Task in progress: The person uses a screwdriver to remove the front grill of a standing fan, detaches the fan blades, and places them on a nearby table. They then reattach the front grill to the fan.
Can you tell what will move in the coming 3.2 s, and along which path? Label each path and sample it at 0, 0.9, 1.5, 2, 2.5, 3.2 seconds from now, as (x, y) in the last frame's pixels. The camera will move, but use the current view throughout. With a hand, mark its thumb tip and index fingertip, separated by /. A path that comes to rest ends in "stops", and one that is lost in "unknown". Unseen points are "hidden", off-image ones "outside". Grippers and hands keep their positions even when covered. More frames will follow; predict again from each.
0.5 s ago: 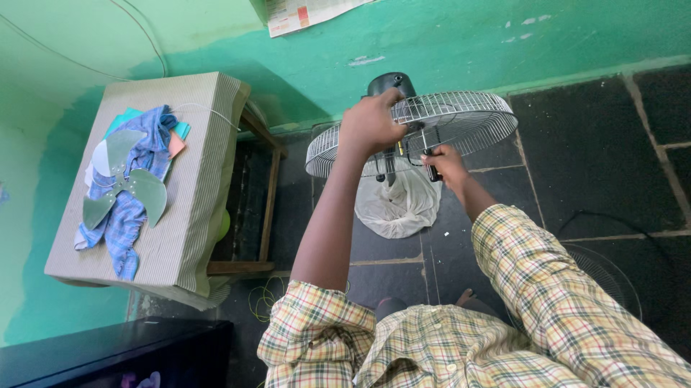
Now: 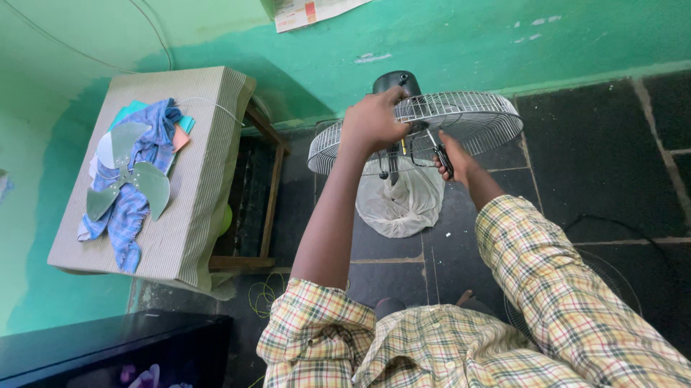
right hand: (441, 133)/(436, 159) (431, 150)/(431, 161) (426, 147)/(424, 161) (435, 156)/(429, 159) (434, 145)/(425, 164) (436, 146)/(425, 159)

